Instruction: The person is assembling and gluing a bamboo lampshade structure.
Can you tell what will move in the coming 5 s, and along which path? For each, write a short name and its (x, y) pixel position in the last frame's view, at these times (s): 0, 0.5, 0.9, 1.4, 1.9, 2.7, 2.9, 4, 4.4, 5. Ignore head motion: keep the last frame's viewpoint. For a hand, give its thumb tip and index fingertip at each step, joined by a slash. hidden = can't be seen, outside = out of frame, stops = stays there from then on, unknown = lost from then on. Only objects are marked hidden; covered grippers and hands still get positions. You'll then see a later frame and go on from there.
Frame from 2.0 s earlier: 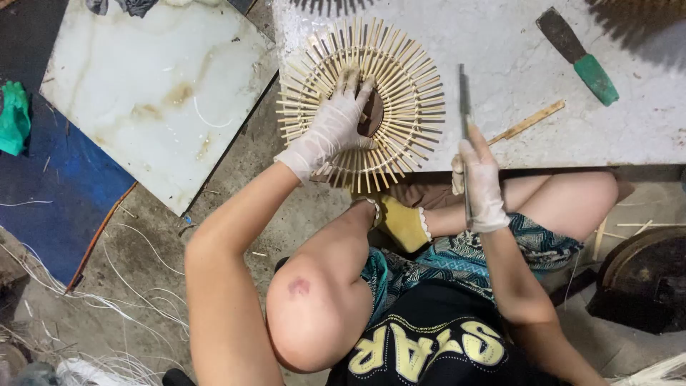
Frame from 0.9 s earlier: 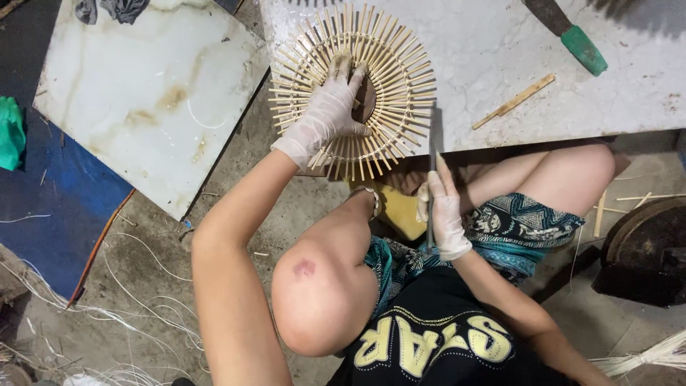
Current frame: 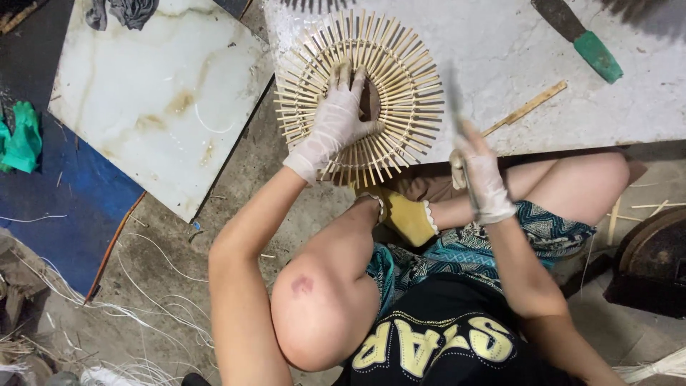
bamboo spoke ring: (359, 99) (360, 99) (357, 98) (358, 102) (358, 101) (357, 104) (360, 100) (364, 113) (363, 107) (362, 106)
round wooden mold with handle: (361, 103) (363, 104) (360, 102) (361, 106) (361, 105) (360, 108) (363, 103) (364, 120) (365, 111) (362, 111)
long flat metal file: (463, 145) (468, 137) (484, 137) (462, 149) (458, 144) (482, 134) (488, 119) (473, 146) (489, 128) (468, 140)
left hand: (380, 132)/(360, 66) (382, 134)/(364, 66) (384, 132)/(361, 59) (386, 133)/(355, 70) (381, 138)/(363, 69) (376, 140)/(365, 71) (387, 120)/(351, 69) (368, 154)/(381, 90) (389, 135)/(354, 75) (374, 148)/(370, 77)
right hand: (454, 139)/(456, 115) (462, 130)/(460, 111) (484, 133)/(483, 111) (460, 145)/(463, 120) (456, 137)/(453, 120) (479, 128)/(474, 106) (486, 112)/(486, 90) (471, 141)/(471, 119) (488, 120)/(486, 99) (468, 132)/(462, 111)

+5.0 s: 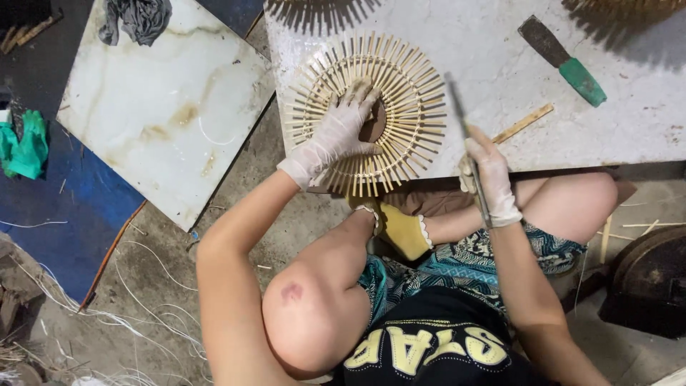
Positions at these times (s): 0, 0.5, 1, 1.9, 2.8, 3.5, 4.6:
long flat metal file: (468, 150) (484, 141) (469, 151) (481, 151) (480, 151) (478, 150) (472, 155)
left hand: (377, 156)/(375, 87) (393, 138)/(368, 99) (382, 145)/(371, 107) (392, 129)/(372, 111) (399, 145)/(379, 85) (390, 156)/(385, 92) (386, 152)/(361, 95)
right hand: (469, 143)/(463, 122) (475, 134)/(480, 110) (461, 147)/(458, 126) (477, 143)/(476, 120) (480, 144)/(480, 122) (474, 141)/(471, 125) (469, 147)/(462, 131)

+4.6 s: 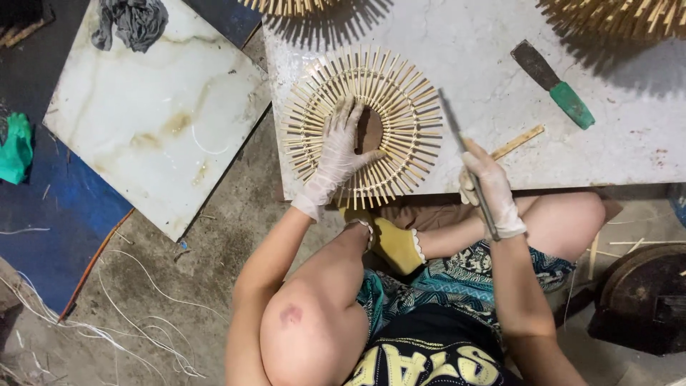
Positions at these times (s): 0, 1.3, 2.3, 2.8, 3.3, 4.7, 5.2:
bamboo spoke ring: (362, 129) (367, 134) (375, 128) (374, 122) (377, 124) (379, 134) (377, 118)
round wooden mold with handle: (362, 131) (366, 137) (372, 129) (370, 124) (373, 127) (376, 137) (374, 119)
long flat metal file: (468, 163) (487, 162) (481, 193) (479, 176) (484, 183) (491, 152) (482, 180)
left hand: (383, 157)/(359, 100) (371, 154)/(369, 108) (372, 145)/(361, 122) (375, 129)/(357, 121) (383, 145)/(366, 111) (369, 160)/(381, 115) (386, 137)/(360, 99)
right hand: (465, 155)/(459, 138) (486, 156)/(482, 137) (480, 183)/(470, 179) (479, 171)/(472, 150) (487, 174)/(481, 154) (486, 149)/(478, 130) (476, 175)/(470, 153)

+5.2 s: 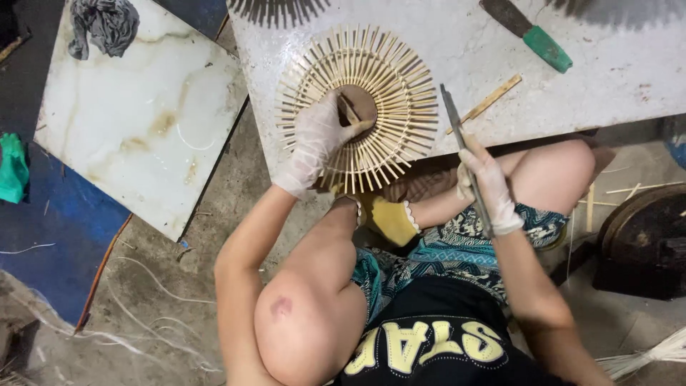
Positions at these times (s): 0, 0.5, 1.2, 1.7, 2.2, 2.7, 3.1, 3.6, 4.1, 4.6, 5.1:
bamboo spoke ring: (356, 109) (356, 128) (354, 116) (353, 113) (352, 111) (359, 102) (354, 127) (341, 126) (351, 128) (351, 125) (350, 122)
round wooden mold with handle: (353, 112) (350, 128) (347, 120) (349, 117) (347, 115) (342, 105) (345, 134) (337, 132) (340, 139) stops
long flat metal file: (466, 159) (462, 154) (467, 155) (461, 150) (485, 148) (484, 157) (443, 166) (471, 164) (473, 162) (444, 144) (453, 141)
left hand: (367, 127)/(337, 93) (352, 143)/(344, 113) (350, 128)/(333, 111) (354, 123)/(337, 109) (355, 124)/(334, 102) (341, 103)/(328, 92) (339, 127)/(342, 123) (344, 129)/(332, 115) (278, 119)/(257, 108) (282, 128)/(298, 125) (280, 128)/(297, 125)
right hand: (459, 154)/(452, 134) (454, 149)/(448, 131) (467, 148)/(464, 129) (463, 141)/(459, 121) (483, 147)/(472, 129) (480, 156)/(475, 166) (437, 156)/(437, 152) (461, 160)/(454, 171) (464, 155)/(460, 159) (433, 143)/(434, 136) (442, 143)/(445, 137)

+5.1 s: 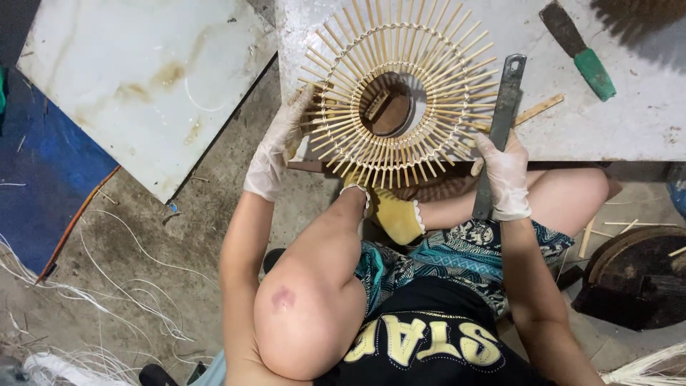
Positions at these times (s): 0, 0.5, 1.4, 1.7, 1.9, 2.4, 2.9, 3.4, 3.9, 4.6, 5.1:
bamboo spoke ring: (392, 94) (403, 88) (352, 16) stops
round wooden mold with handle: (384, 107) (384, 107) (384, 107) (384, 107) (384, 107) (384, 107) (414, 165) (511, 158) (573, 127) (600, 207) (600, 235)
long flat metal file: (498, 135) (509, 130) (577, 76) (585, 85) (593, 95) (616, 120) (648, 157) stops
gray rag: outside outside outside outside outside outside (260, 110) (393, 119) (493, 192) (496, 112) outside
left hand: (309, 87)/(325, 88) (310, 81)/(323, 83) (203, 31)/(186, 23) (177, 29)/(126, 5) (171, 2)/outside outside (247, 141)/(245, 104) (407, 141)/(376, 77) (483, 210)/(495, 171) (488, 149)/(479, 86) (479, 13)/outside
right hand: (478, 136)/(481, 130) (488, 130)/(489, 122) (564, 99)/(587, 74) unknown

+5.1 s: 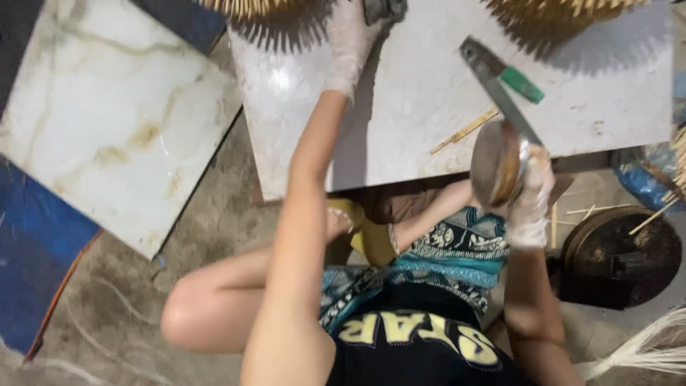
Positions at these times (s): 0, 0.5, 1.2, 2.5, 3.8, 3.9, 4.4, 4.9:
round wooden mold with handle: (499, 164) (487, 151) (510, 159) (364, 129) (473, 134) (469, 139) (471, 121) (600, 153)
gray rag: (383, 10) (431, 133) (346, 117) (363, 167) (387, 179) (354, 166) (385, 60) (248, 98)
left hand: (385, 24)/outside (415, 153)/(415, 113) (351, 142)/(323, 104) (384, 164)/(347, 131) (366, 189)/(370, 155) (329, 172)/(328, 142) (381, 79)/(380, 67) (265, 123)/(229, 85)
right hand: (533, 163)/(516, 149) (519, 147)/(500, 140) (539, 163)/(521, 142) (366, 133)/(379, 117) (493, 145)/(470, 127) (496, 142)/(468, 122) (518, 116)/(486, 93) (645, 147)/(612, 111)

